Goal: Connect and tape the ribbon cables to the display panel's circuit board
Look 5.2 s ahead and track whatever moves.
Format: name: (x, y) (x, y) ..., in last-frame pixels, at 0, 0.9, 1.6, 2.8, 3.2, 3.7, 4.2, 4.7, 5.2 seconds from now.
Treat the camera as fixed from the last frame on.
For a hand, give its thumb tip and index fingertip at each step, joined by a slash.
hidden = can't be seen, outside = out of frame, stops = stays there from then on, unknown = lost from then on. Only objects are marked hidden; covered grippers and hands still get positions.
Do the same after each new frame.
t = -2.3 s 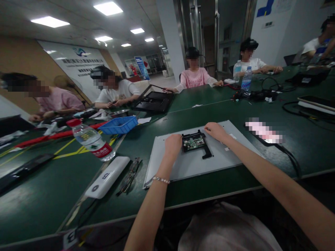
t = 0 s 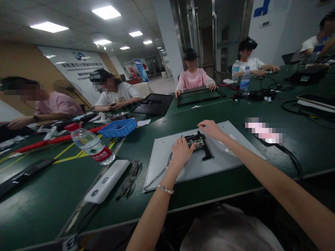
white flat ribbon cable: hidden (215, 133) (208, 147) (210, 148) (207, 149) (217, 135) (216, 135) (215, 134) (219, 130)
grey wire cable with white connector: (165, 167) (164, 168) (164, 168) (164, 168) (164, 168) (149, 187) (149, 187) hidden hidden
left hand: (194, 143)/(184, 138) (189, 137)/(189, 129) (202, 146)/(209, 146) (203, 153)/(211, 149) (200, 147)/(205, 141) (180, 140)/(180, 142) (182, 139)/(181, 141) (174, 139)/(174, 143) (176, 139)/(175, 142)
right hand: (200, 127)/(197, 127) (221, 130)/(219, 130) (212, 146)/(209, 146) (213, 145)/(211, 146) (212, 145)/(209, 145) (224, 131)/(222, 131) (215, 138)/(211, 135) (217, 132)/(215, 133) (218, 131)/(216, 128)

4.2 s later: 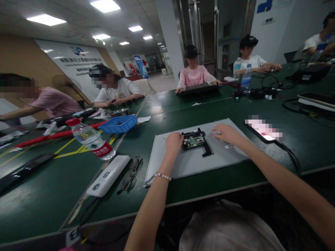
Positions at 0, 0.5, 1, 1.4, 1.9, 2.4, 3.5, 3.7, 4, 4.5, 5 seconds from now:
grey wire cable with white connector: (150, 181) hidden hidden hidden hidden (177, 145) (177, 146) (177, 146) (175, 149) (173, 154) (173, 153)
left hand: (182, 136)/(181, 138) (174, 136)/(174, 139) (176, 135)/(175, 139) (176, 134)/(176, 137) (177, 135)/(177, 137) (177, 135)/(178, 136) (176, 136)/(178, 134) (174, 136)/(177, 134) (175, 135)/(177, 133) (177, 136)/(178, 134) (176, 137)/(177, 139)
right hand: (215, 135)/(211, 132) (217, 129)/(215, 130) (219, 128)/(216, 125) (218, 128)/(215, 125) (217, 129)/(214, 127) (216, 129)/(213, 127) (201, 124)/(197, 125) (209, 124)/(205, 126) (210, 125)/(204, 124) (207, 128)/(202, 126) (208, 128)/(203, 124)

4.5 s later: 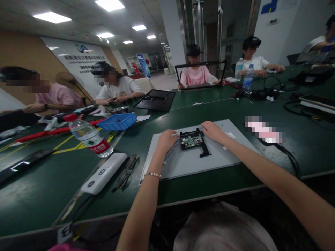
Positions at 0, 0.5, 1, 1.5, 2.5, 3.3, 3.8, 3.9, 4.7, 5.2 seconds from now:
grey wire cable with white connector: (169, 153) (169, 153) (146, 179) (145, 178) (153, 166) (154, 166) (153, 165) stops
left hand: (175, 135)/(176, 133) (174, 137)/(175, 138) (179, 137)/(179, 139) (180, 138)/(182, 138) (192, 142)/(184, 137) stops

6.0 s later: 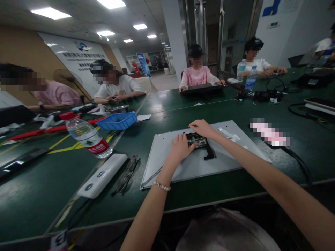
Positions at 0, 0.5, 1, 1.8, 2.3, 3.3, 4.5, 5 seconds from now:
white flat ribbon cable: (225, 132) (225, 132) (223, 131) (211, 142) (208, 148) (216, 145) (213, 146) (213, 146)
right hand: (192, 126)/(190, 129) (226, 127)/(223, 123) (228, 132)/(221, 127) (214, 143)/(211, 144) (211, 148)/(209, 144) (217, 148)/(210, 144) (220, 143)/(216, 144) (216, 140)/(213, 140)

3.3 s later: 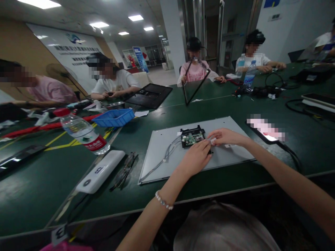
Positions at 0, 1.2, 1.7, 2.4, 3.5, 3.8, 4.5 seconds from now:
white flat ribbon cable: (213, 142) (210, 142) (209, 143) (213, 145) (219, 129) hidden hidden
grey wire cable with white connector: (165, 158) (165, 158) (165, 158) hidden (143, 179) (143, 179) hidden
left hand: (212, 155)/(213, 145) (209, 154)/(210, 145) (201, 139)/(201, 131) (176, 132)/(179, 132) (177, 133)/(179, 134) (178, 133)/(180, 133) (180, 133)/(179, 131)
right hand: (213, 144)/(207, 140) (216, 140)/(212, 140) (212, 136)/(209, 136) (212, 143)/(211, 143) (187, 129)/(184, 130) (196, 125)/(193, 125) (198, 127)/(194, 128)

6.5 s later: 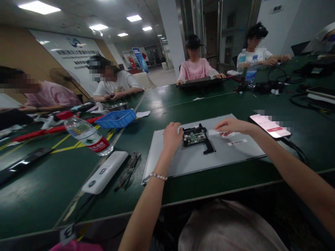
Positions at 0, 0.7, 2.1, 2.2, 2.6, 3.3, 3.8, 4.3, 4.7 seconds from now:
white flat ribbon cable: (214, 132) (211, 140) (213, 142) (214, 142) (213, 141) (213, 141) (208, 131) (225, 122) (222, 119)
grey wire cable with white connector: hidden (166, 158) (166, 158) (166, 158) (166, 158) (166, 158) (166, 158) (148, 178) (169, 153)
left hand: (181, 128)/(182, 126) (205, 145)/(212, 142) (204, 146)/(213, 143) (204, 146)/(213, 144) (204, 145)/(212, 144) (204, 145)/(212, 141) (183, 128)/(186, 126) (177, 129)/(179, 127) (173, 129)/(175, 129)
right hand: (217, 131)/(213, 132) (213, 139)/(207, 136) (217, 141)/(209, 140) (217, 141)/(209, 140) (214, 135)/(209, 136) (213, 138)/(209, 138) (217, 129)/(212, 128) (229, 119)/(227, 118) (221, 121)/(218, 121)

